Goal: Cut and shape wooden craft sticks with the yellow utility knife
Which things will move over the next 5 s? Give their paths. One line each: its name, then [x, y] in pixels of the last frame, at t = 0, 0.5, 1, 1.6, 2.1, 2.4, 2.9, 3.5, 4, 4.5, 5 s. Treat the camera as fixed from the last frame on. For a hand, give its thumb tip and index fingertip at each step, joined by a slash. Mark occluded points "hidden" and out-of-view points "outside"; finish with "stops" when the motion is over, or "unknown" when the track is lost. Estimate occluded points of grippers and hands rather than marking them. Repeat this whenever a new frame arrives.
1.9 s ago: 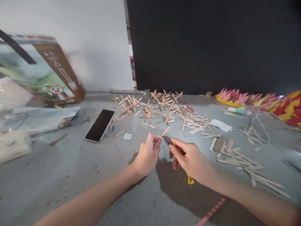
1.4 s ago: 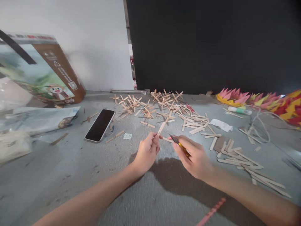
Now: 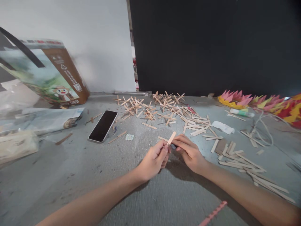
left hand: [170, 145]/[169, 154] [171, 146]/[169, 154] [170, 146]/[170, 155] [170, 146]/[169, 155] [170, 146]/[169, 154] [171, 146]/[168, 155] [172, 148]/[168, 155] [174, 151]/[168, 161] [172, 154]/[171, 161] stops
right hand: [176, 148]/[167, 143] [177, 148]/[167, 143] [178, 147]/[169, 144] [177, 147]/[168, 144] [176, 147]/[168, 143] [177, 148]/[168, 145] [177, 147]/[169, 144] [177, 148]/[170, 148] stops

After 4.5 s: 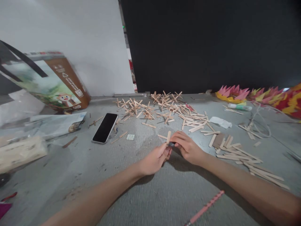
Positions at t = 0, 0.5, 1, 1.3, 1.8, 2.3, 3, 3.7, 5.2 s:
left hand: [171, 148]/[170, 156] [171, 149]/[170, 157] [170, 148]/[166, 158] [171, 150]/[166, 160] [171, 150]/[167, 159] [172, 150]/[167, 160] [171, 149]/[167, 161] [173, 155]/[168, 164] [172, 148]/[171, 152]
right hand: [175, 143]/[168, 144] [175, 144]/[169, 145] [175, 144]/[170, 147] [175, 144]/[171, 148] [175, 145]/[172, 149] [175, 145]/[172, 149] [175, 145]/[171, 147] [175, 147]/[173, 152] [174, 144]/[169, 145]

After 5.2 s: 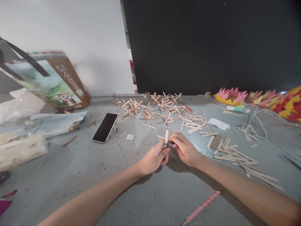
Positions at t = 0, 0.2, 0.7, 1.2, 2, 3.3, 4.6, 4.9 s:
left hand: [170, 148]/[170, 152] [170, 148]/[168, 154] [168, 147]/[167, 156] [170, 148]/[168, 157] [169, 150]/[165, 160] [169, 154]/[165, 162] [167, 154]/[166, 161] [165, 154]/[166, 159]
right hand: [172, 145]/[168, 145] [173, 144]/[169, 145] [173, 147]/[169, 148] [174, 146]/[169, 147] [175, 146]/[172, 150] stops

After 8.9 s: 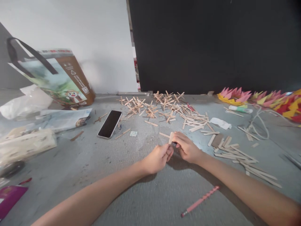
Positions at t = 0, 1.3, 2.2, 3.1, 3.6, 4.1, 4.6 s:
yellow and black utility knife: [174, 144] [182, 136] [182, 141] [175, 139] stops
wooden craft stick cross: [171, 137] [168, 137] [168, 137] [165, 136] stops
left hand: [171, 149]/[167, 158] [172, 142]/[169, 146] [164, 134]/[167, 137] [171, 141]/[163, 128] [172, 143]/[167, 132] stops
right hand: [176, 144]/[175, 148] [174, 140]/[174, 130] [174, 140]/[173, 139] [176, 140]/[170, 137] [176, 139]/[170, 139] stops

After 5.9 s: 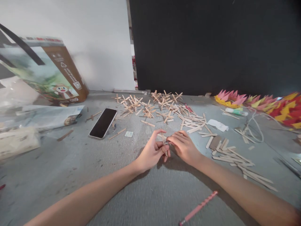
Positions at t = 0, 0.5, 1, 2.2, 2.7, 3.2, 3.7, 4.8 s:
yellow and black utility knife: [169, 143] [169, 144] [168, 144] [169, 143] [173, 143] [178, 137] [182, 154] [189, 162]
left hand: [171, 145]/[166, 135] [171, 145]/[167, 136] [171, 145]/[167, 136] [170, 145]/[166, 136] [172, 149]/[166, 131] [170, 146]/[165, 135] [169, 142]/[161, 144] [169, 146]/[163, 147]
right hand: [172, 142]/[167, 143] [171, 143]/[166, 144] [170, 143]/[166, 144] [169, 142]/[168, 146] [169, 146]/[170, 144] [170, 137]/[170, 140] [171, 144]/[174, 151] [169, 148]/[174, 158]

